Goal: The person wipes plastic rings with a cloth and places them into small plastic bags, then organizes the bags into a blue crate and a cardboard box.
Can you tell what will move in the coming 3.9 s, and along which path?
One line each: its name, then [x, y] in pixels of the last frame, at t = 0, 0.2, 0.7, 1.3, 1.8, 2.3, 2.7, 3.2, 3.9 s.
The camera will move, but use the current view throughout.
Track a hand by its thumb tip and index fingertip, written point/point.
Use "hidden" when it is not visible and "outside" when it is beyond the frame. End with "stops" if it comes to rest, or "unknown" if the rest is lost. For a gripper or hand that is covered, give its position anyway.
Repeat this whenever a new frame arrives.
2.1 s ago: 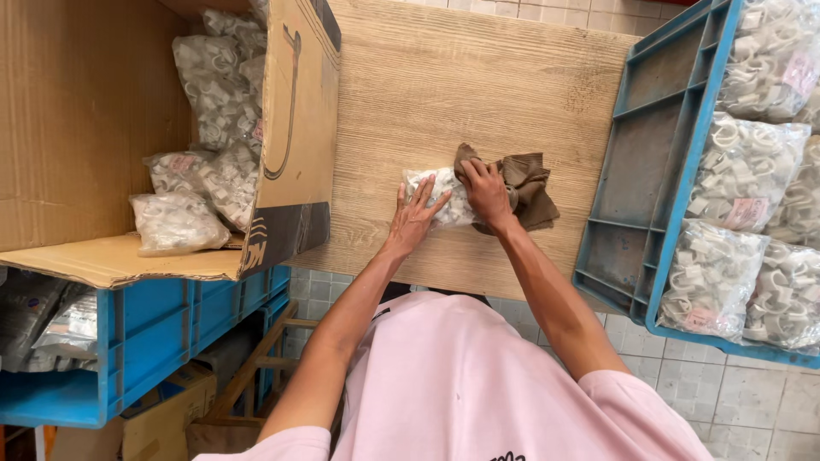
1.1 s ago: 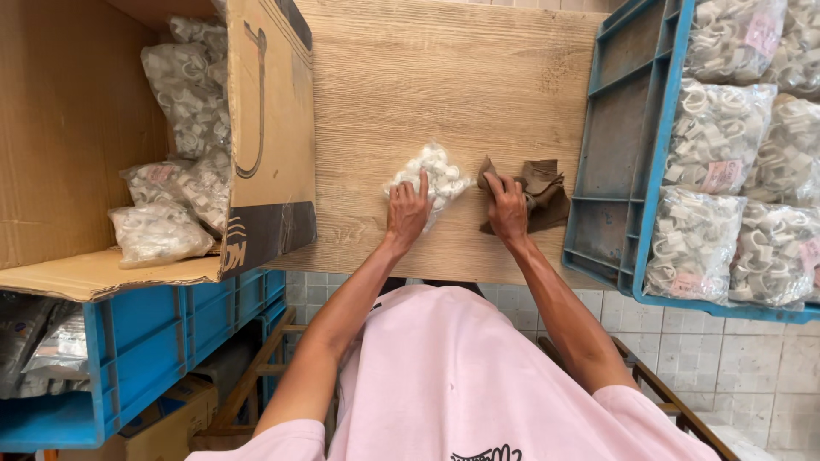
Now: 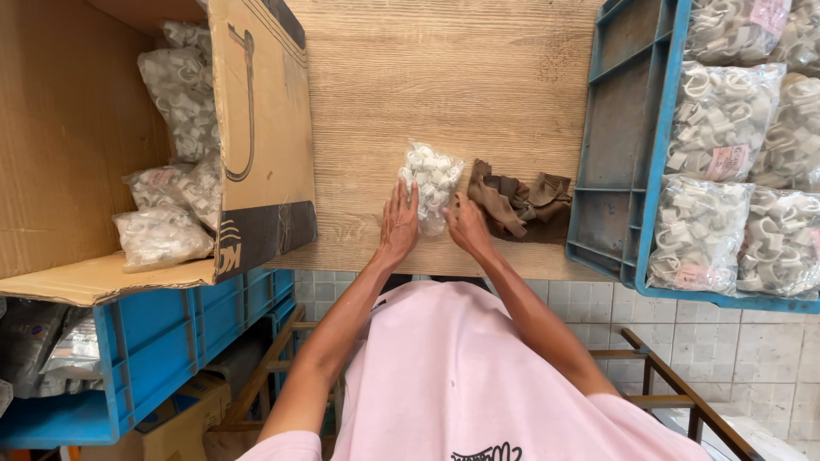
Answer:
clear bag of white plastic rings: [430, 184] [426, 184] [430, 179] [424, 188] [442, 230] [588, 245] [806, 254] outside outside
left hand: [418, 220]/[415, 185] [424, 241]/[420, 193] [441, 221]/[405, 184] [402, 239]/[403, 193] [412, 220]/[439, 209] [557, 240]/[585, 230] [812, 249]/outside outside outside
right hand: [442, 211]/[454, 196] [422, 189]/[441, 192] [434, 190]/[440, 186] [423, 195]/[434, 181] [450, 234]/[464, 198] [617, 255]/[620, 216] outside outside outside

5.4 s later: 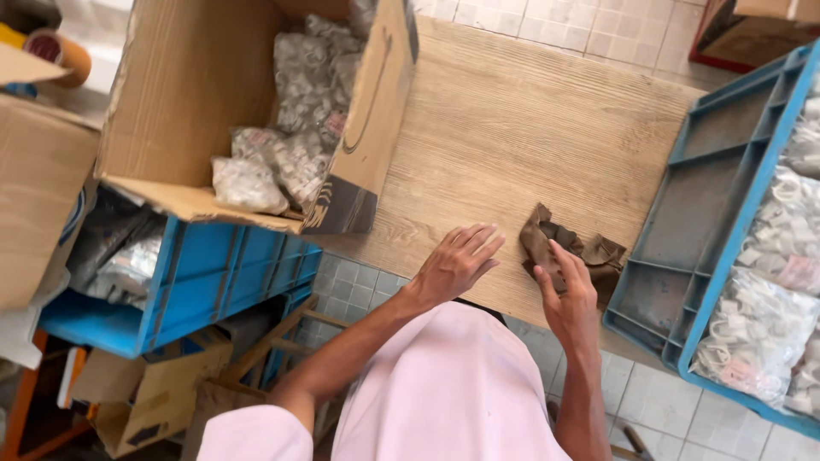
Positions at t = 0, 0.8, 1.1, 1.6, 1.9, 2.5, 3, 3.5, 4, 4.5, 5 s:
brown cloth: [570, 254] [570, 254] [570, 254] [570, 254] [570, 254] [570, 254] [570, 254] [570, 254] [527, 274] [502, 239] [543, 195]
clear bag of white plastic rings: [302, 166] [302, 166] [302, 166] [325, 180] [304, 156] [239, 33] [454, 124] [486, 232] [459, 225] [449, 224] [458, 218]
left hand: [497, 262]/[506, 238] [314, 124]/[310, 87] [273, 144]/[283, 105] [286, 152]/[302, 138] [272, 140]/[290, 129] [211, 34]/[220, 10] [412, 110]/[440, 88] [462, 218]/[481, 207] [429, 221]/[442, 205] [417, 221]/[431, 204] [430, 218]/[447, 202]
right hand: [539, 267]/[553, 241] [338, 109]/[330, 74] [277, 96]/[268, 76] [333, 167]/[358, 162] [291, 138]/[312, 142] [232, 3]/[255, 14] [460, 85]/[452, 94] [512, 224]/[509, 214] [500, 295]/[503, 277] [467, 251]/[469, 242] [522, 204]/[540, 191]

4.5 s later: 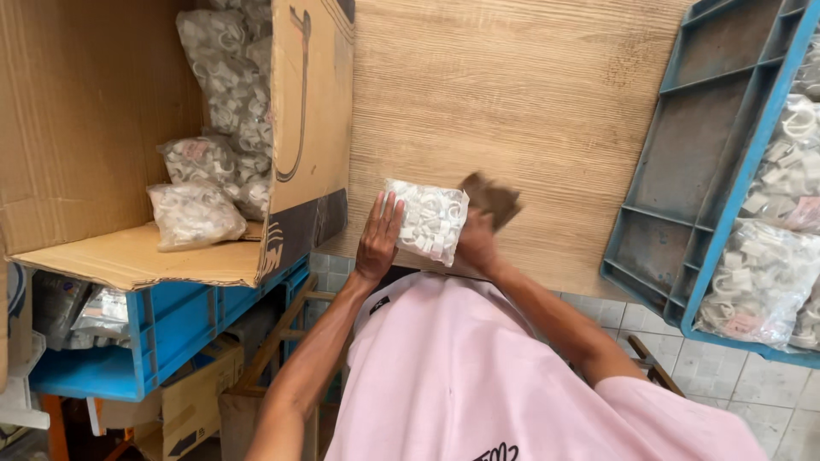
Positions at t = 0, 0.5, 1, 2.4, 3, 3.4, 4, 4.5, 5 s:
brown cloth: [488, 205] [525, 157] [532, 179] [574, 158] [520, 171] [515, 173] [532, 176] [535, 170] [534, 178]
clear bag of white plastic rings: [427, 220] [433, 208] [447, 191] [455, 182] stops
left hand: [391, 221]/[403, 202] [405, 212]/[420, 194] [435, 202]/[445, 182] [473, 215]/[473, 181] [466, 219]/[461, 185] stops
right hand: [453, 223]/[454, 212] [503, 169]/[521, 152] [491, 193]/[503, 194] [543, 181]/[546, 146] [493, 187]/[500, 173] [481, 197]/[487, 177] [506, 181]/[500, 158] [506, 173]/[495, 160] [506, 182]/[499, 168]

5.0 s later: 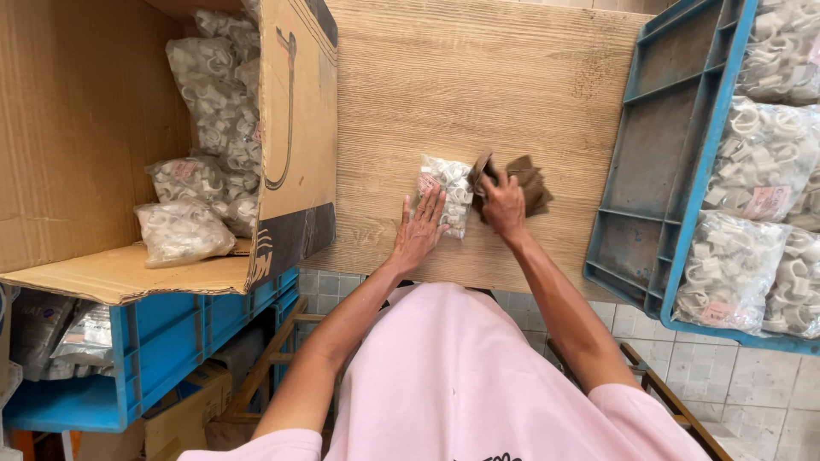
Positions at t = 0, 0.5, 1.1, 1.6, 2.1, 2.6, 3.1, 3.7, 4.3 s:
brown cloth: [514, 184] [517, 178] [493, 176] [497, 165] [483, 158] [476, 162] [503, 175] [508, 185] [527, 179]
right hand: [487, 189]/[480, 175] [484, 181]/[482, 162] [457, 190]/[445, 173] [466, 171]/[454, 155] [440, 160]/[437, 146] [433, 179]/[424, 163] [473, 186]/[469, 175] [479, 192]/[476, 177] [500, 183]/[493, 162]

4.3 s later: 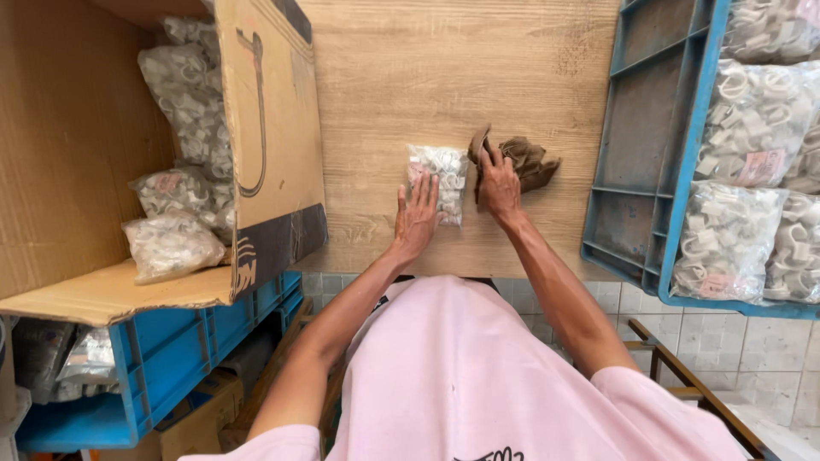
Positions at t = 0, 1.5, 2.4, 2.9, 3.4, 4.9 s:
brown cloth: [515, 164] [495, 198] [515, 196] [491, 198] [491, 183] [525, 156]
left hand: [445, 215]/[438, 177] [440, 211]/[442, 159] [439, 217]/[442, 160] [431, 225]/[442, 160] [432, 227]/[440, 162] [419, 210]/[453, 191]
right hand: [488, 170]/[479, 150] [471, 228]/[460, 219] [480, 221]/[477, 211] [453, 210]/[448, 200] [453, 201]/[445, 191] [488, 169]/[486, 155]

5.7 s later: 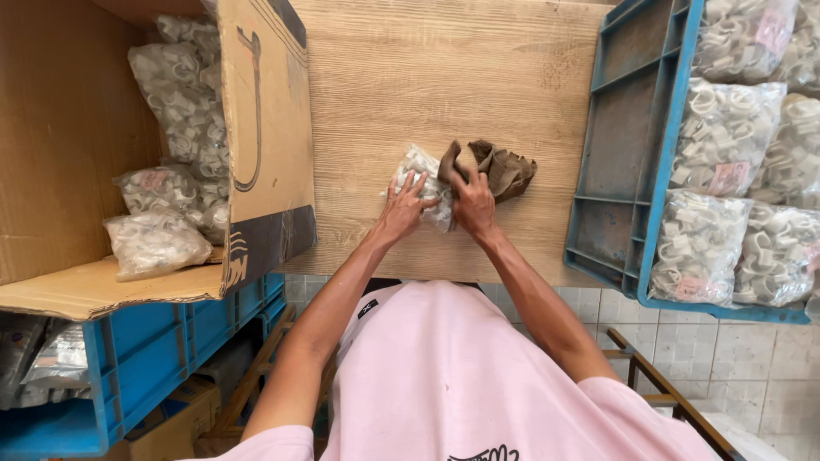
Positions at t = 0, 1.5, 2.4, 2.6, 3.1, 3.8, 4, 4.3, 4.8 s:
brown cloth: [492, 170] [496, 180] [509, 175] [499, 180] [510, 183] [500, 181] [481, 180] [507, 179] [482, 181]
clear bag of white plastic rings: [423, 187] [431, 196] [435, 196] [432, 197] [433, 199] [433, 198] [431, 204] [433, 196] [429, 203]
left hand: [419, 212]/[439, 205] [429, 214]/[413, 173] [427, 213]/[417, 172] [426, 213]/[416, 172] [423, 215]/[420, 172] [424, 215]/[417, 168] stops
right hand: [458, 187]/[449, 176] [451, 169]/[445, 152] [455, 181]/[445, 164] [461, 193]/[451, 172] [464, 188]/[458, 162] [460, 190]/[447, 166] [423, 183]/[413, 160] [455, 164]/[455, 156] [426, 176]/[419, 162]

